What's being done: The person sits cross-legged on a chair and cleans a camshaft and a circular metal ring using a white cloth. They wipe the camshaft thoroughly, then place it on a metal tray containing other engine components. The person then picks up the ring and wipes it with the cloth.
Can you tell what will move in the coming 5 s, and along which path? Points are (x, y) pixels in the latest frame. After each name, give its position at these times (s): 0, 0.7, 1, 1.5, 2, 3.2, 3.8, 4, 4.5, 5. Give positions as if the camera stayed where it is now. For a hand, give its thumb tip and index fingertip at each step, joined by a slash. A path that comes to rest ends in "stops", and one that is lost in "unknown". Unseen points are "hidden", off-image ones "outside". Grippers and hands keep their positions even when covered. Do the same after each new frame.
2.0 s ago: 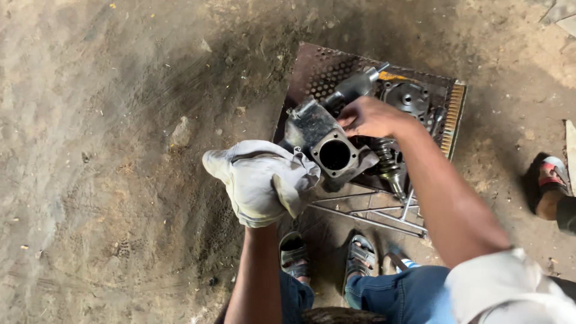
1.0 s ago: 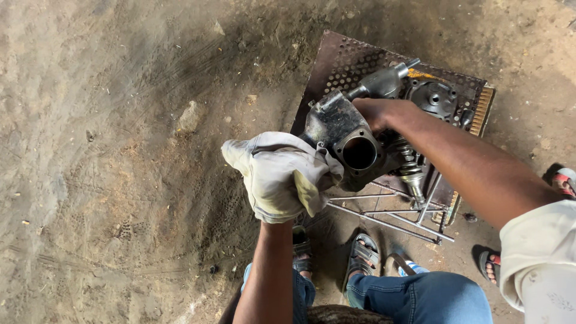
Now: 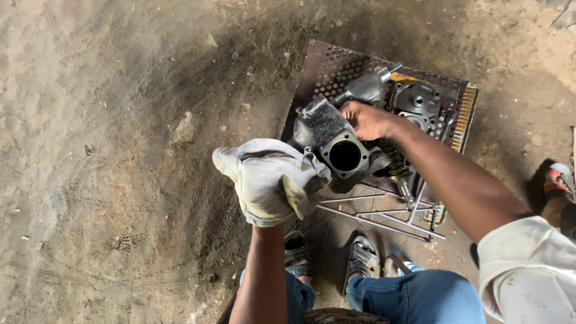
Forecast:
white cloth: (270, 179) (288, 205) (334, 253) outside (354, 302) outside (328, 260) (338, 296) outside (348, 309)
metal ball bearing ring: hidden (395, 139) (382, 216) outside outside outside (401, 286) (390, 315) outside outside
left hand: (312, 163)/(303, 171) (320, 192)/(315, 189) (373, 251)/(372, 245) outside outside outside (364, 259)/(367, 250) (388, 293)/(379, 293) outside outside
right hand: (339, 140)/(335, 127) (410, 130)/(415, 135) (395, 205)/(402, 208) (443, 251)/(437, 251) (394, 265)/(371, 257) (396, 302)/(407, 283) (419, 291)/(425, 285) outside/(401, 322) (335, 283)/(324, 276) (391, 269)/(386, 249)

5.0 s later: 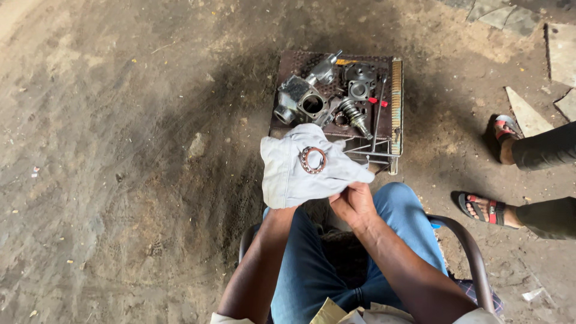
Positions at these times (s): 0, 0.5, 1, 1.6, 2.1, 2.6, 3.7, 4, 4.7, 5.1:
white cloth: (304, 169) (307, 171) (316, 175) (308, 172) (307, 168) (313, 164) (335, 171) (330, 173) (328, 172) (324, 173)
metal ball bearing ring: (312, 160) (326, 162) (326, 166) (325, 170) (323, 161) (336, 163) (324, 166) (315, 169) (317, 166) (318, 171)
left hand: (347, 167)/(337, 161) (346, 170)/(335, 165) (346, 173)/(335, 169) (346, 170)/(323, 169) (347, 163)/(339, 156) (323, 167)/(326, 154) (308, 170)/(314, 147) (297, 161)/(304, 141) (300, 157)/(305, 137) (303, 160)/(309, 138)
right hand: (342, 170)/(337, 160) (328, 179)/(329, 165) (339, 170)/(338, 161) (337, 172)/(341, 165) (345, 169)/(346, 166) (362, 162)/(349, 150) (392, 157)/(356, 158) (378, 186)/(344, 161) (360, 191)/(344, 164) (357, 183)/(334, 166)

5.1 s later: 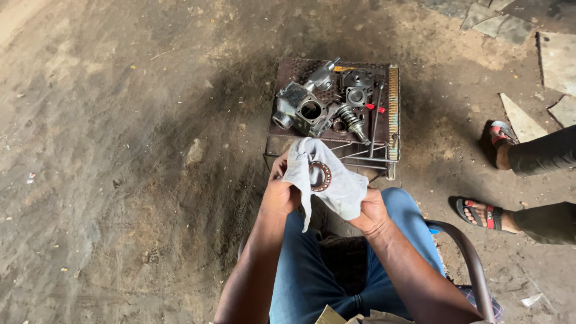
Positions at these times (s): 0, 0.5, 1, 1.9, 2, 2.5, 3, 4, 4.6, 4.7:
white cloth: (324, 178) (324, 180) (316, 178) (326, 179) (326, 177) (325, 170) (329, 184) (327, 178) (326, 166) (326, 167)
metal ball bearing ring: (318, 176) (323, 176) (330, 165) (333, 170) (334, 170) (335, 168) (333, 170) (330, 174) (332, 166) (333, 166)
left hand: (303, 166)/(309, 144) (309, 163)/(311, 151) (316, 169)/(317, 156) (314, 188)/(318, 173) (312, 185)/(312, 170) (307, 178)/(304, 166) (311, 187)/(306, 170) (316, 196)/(306, 173) (325, 175)/(320, 152) (324, 176)/(320, 155)
right hand: (357, 189)/(334, 172) (340, 185)/(334, 171) (345, 172)/(343, 155) (351, 164)/(349, 161) (352, 165)/(350, 160) (356, 171)/(351, 157) (350, 176)/(347, 168) (345, 182)/(340, 166) (352, 172)/(347, 158) (354, 171)/(348, 158)

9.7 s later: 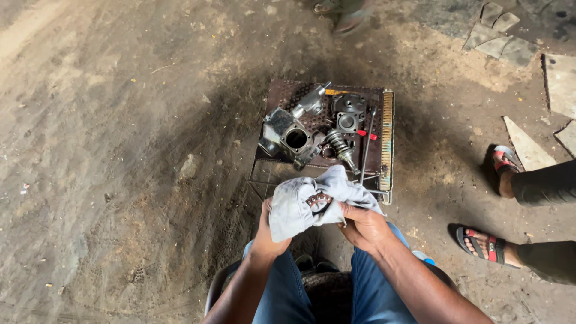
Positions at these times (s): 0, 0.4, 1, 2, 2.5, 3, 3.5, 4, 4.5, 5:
white cloth: (311, 202) (310, 210) (311, 205) (309, 203) (308, 207) (312, 203) (312, 200) (300, 195) (301, 197) (295, 199)
metal ball bearing ring: (319, 202) (317, 208) (320, 205) (317, 202) (318, 203) (304, 204) (304, 207) (310, 193) (318, 193) (333, 202)
left hand: (294, 216)/(290, 194) (297, 217)/(298, 203) (292, 218)/(290, 195) (297, 217)/(294, 193) (293, 212)/(297, 191) (282, 199)/(288, 185) (286, 199)/(284, 179) (290, 202)/(286, 179) (295, 203)/(295, 184) (260, 200)/(284, 191)
right hand: (337, 203)/(331, 189) (336, 203)/(332, 195) (338, 204)/(332, 191) (334, 206)/(328, 192) (338, 200)/(329, 187) (336, 218)/(329, 208) (338, 212)/(340, 200) (324, 201)/(324, 192) (330, 200)/(332, 191) (330, 202)/(332, 190)

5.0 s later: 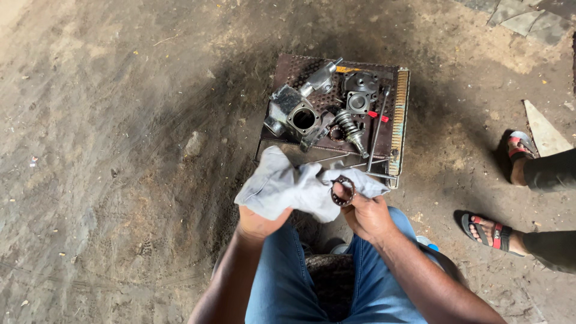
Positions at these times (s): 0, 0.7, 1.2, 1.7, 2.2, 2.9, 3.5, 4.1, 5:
white cloth: (301, 187) (289, 192) (311, 202) (292, 200) (292, 205) (293, 199) (295, 201) (287, 198) (279, 195)
metal ball bearing ring: (342, 191) (334, 190) (338, 185) (314, 186) (319, 194) (323, 187) (327, 190) (318, 184) (307, 176)
left hand: (264, 189)/(290, 180) (286, 191)/(294, 178) (331, 218)/(327, 197) (325, 200)/(314, 187) (324, 207)/(309, 203) (321, 200)/(313, 187) (323, 197)/(318, 189) (302, 194)/(302, 185) (289, 191)/(296, 184)
right hand: (339, 190)/(341, 178) (340, 189)/(345, 187) (341, 190)/(343, 204) (341, 206)/(334, 188) (327, 203)/(332, 194) (339, 197)/(339, 186) (345, 187)/(340, 185) (340, 195)/(342, 190) (336, 190)/(335, 183)

